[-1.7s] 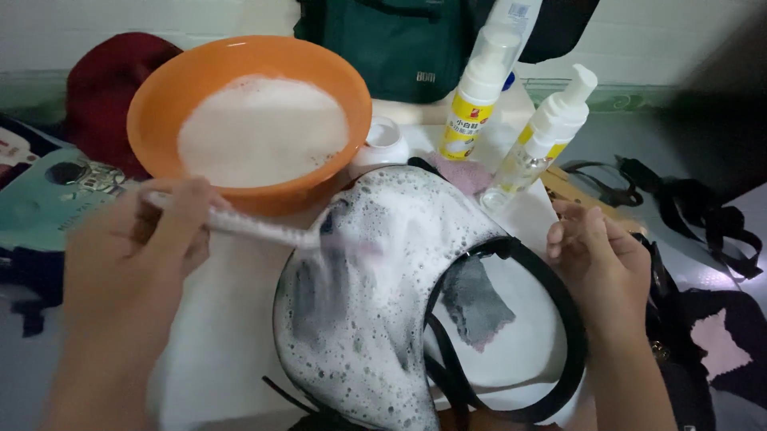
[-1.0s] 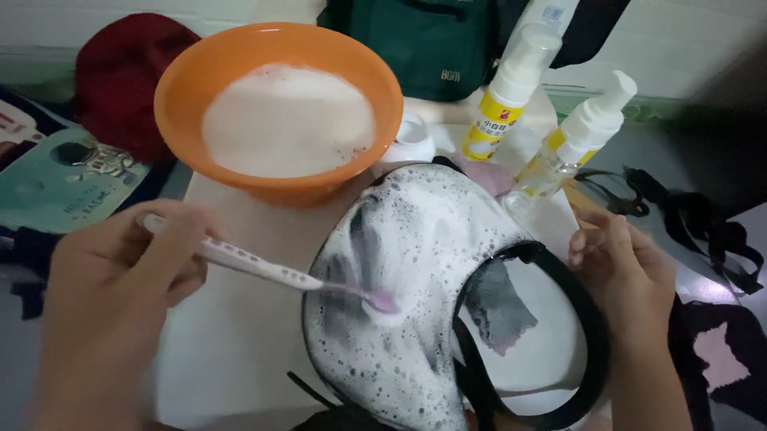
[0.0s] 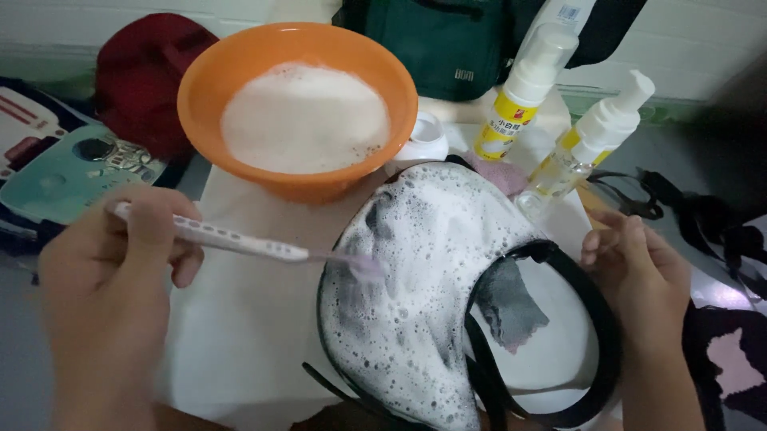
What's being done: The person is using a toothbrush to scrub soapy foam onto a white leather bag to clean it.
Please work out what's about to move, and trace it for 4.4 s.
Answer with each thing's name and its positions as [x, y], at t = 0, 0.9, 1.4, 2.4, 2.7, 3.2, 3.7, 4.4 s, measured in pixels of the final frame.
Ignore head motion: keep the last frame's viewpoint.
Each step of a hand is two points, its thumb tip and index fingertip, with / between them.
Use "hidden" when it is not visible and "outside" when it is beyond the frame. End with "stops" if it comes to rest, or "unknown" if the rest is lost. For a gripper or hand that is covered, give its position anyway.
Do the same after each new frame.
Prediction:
white and purple toothbrush: [248, 243] [274, 206] [247, 262] [272, 292] [227, 275] [210, 256] [237, 227] [269, 232]
left hand: [156, 178]/[200, 231] [204, 173]/[230, 206] [156, 205]/[200, 241] [231, 265]/[245, 292] [188, 230]/[206, 283] [155, 219]/[154, 267] [183, 192]/[207, 227] [221, 201]/[235, 244]

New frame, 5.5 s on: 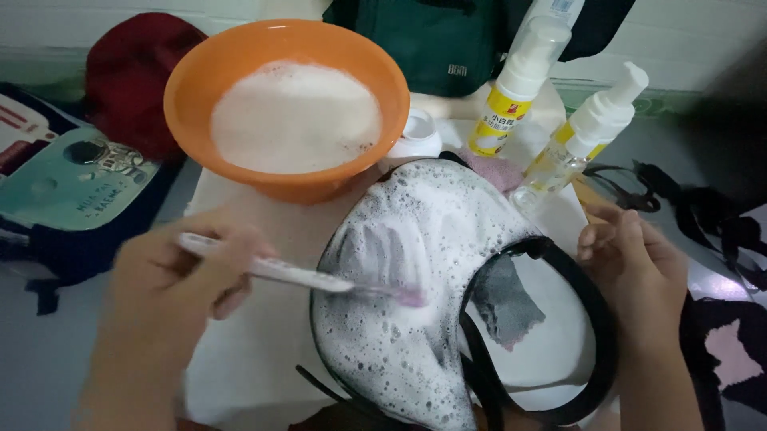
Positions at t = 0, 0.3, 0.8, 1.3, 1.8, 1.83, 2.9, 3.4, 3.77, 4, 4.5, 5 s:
white and purple toothbrush: [301, 275] [263, 283] [265, 267] [274, 241] [303, 217] [304, 212] [330, 228] [337, 220] [285, 223] [248, 252] [250, 264] [228, 272]
left hand: [250, 232]/[278, 268] [210, 221]/[226, 270] [217, 217]/[224, 261] [223, 207]/[237, 253] [260, 199]/[265, 231] [273, 207]/[278, 233] [290, 212]/[298, 241] [304, 223]/[321, 218] [246, 204]/[277, 226] [179, 197]/[204, 243] [183, 220]/[225, 261] [165, 207]/[199, 246]

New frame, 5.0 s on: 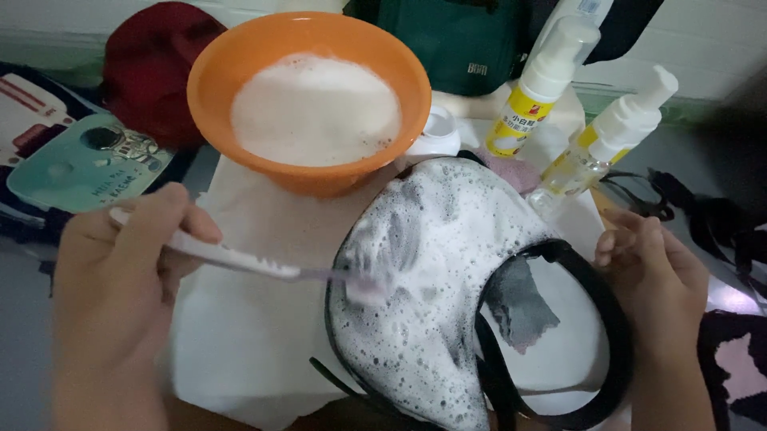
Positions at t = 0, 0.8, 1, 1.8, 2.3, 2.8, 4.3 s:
white and purple toothbrush: [246, 260] [235, 244] [245, 264] [271, 265] [293, 280] [312, 259] [325, 218]
left hand: [187, 192]/[219, 233] [183, 194]/[216, 226] [191, 203]/[218, 238] [204, 191]/[252, 249] [235, 203]/[272, 257] [262, 201]/[302, 255] [286, 211]/[314, 220]

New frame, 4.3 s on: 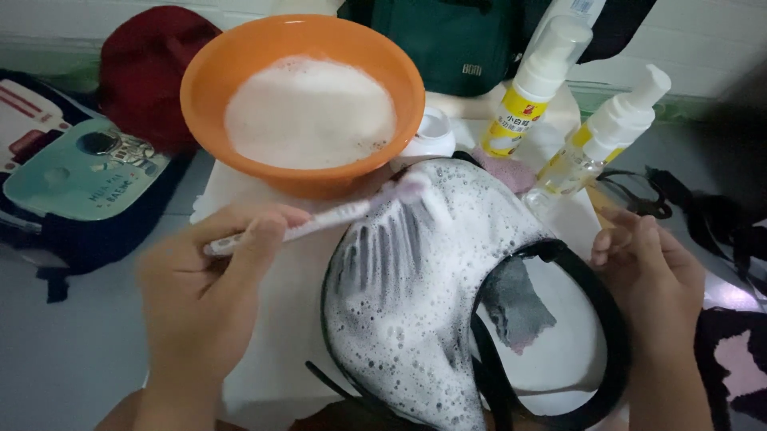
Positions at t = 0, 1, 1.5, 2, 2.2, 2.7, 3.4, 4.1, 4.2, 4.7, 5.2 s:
white and purple toothbrush: [318, 221] [260, 266] [249, 258] [312, 260] [314, 273] [292, 319] [332, 293] [224, 266] [239, 318] [249, 307] [263, 270]
left hand: [278, 215]/[307, 224] [187, 194]/[237, 265] [177, 198]/[226, 247] [245, 220]/[293, 252] [253, 210]/[293, 267] [227, 269]/[275, 331] [281, 237]/[318, 293] [201, 216]/[250, 280] [191, 212]/[242, 282] [121, 195]/[196, 255] [196, 222]/[245, 273]

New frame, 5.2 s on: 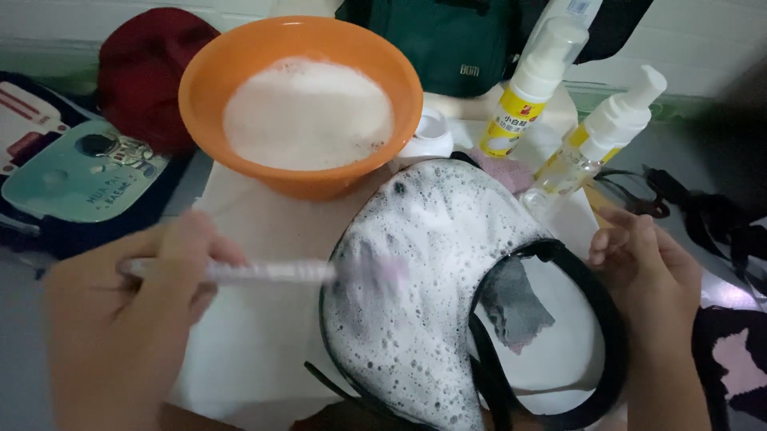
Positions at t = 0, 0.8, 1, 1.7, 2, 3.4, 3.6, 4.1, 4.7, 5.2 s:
white and purple toothbrush: [264, 272] [306, 234] [313, 226] [360, 211] [383, 213] [268, 238] [238, 247] [234, 251] [227, 285] [267, 281]
left hand: [196, 224]/[245, 275] [272, 235]/[292, 234] [275, 228]/[293, 227] [336, 219]/[350, 214] [368, 226]/[378, 215] [180, 168]/[249, 228] [135, 170]/[213, 214] [125, 174]/[209, 229] [129, 191]/[198, 254] [188, 194]/[245, 261]

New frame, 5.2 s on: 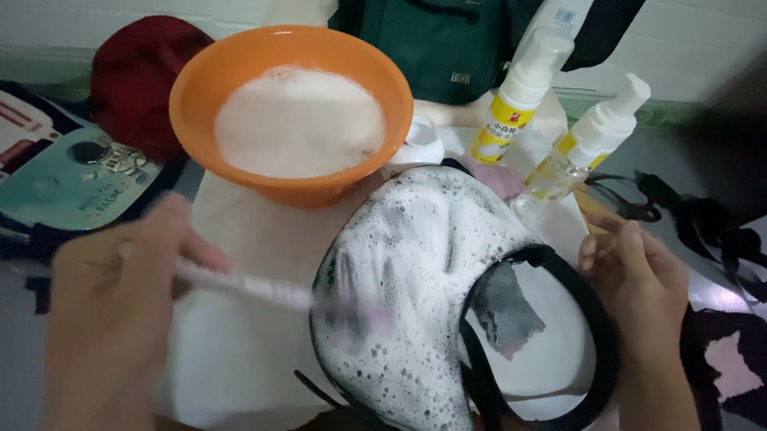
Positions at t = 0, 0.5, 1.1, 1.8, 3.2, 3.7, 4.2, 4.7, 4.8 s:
white and purple toothbrush: [258, 289] [306, 258] [351, 215] [437, 212] [277, 259] [265, 273] [214, 285] [218, 243] [235, 267]
left hand: [178, 202]/[236, 268] [234, 212]/[281, 243] [302, 172]/[331, 198] [421, 187]/[355, 252] [248, 269]/[252, 246] [227, 249]/[244, 261] [167, 235]/[188, 271] [166, 206]/[187, 230] [183, 222]/[207, 241]

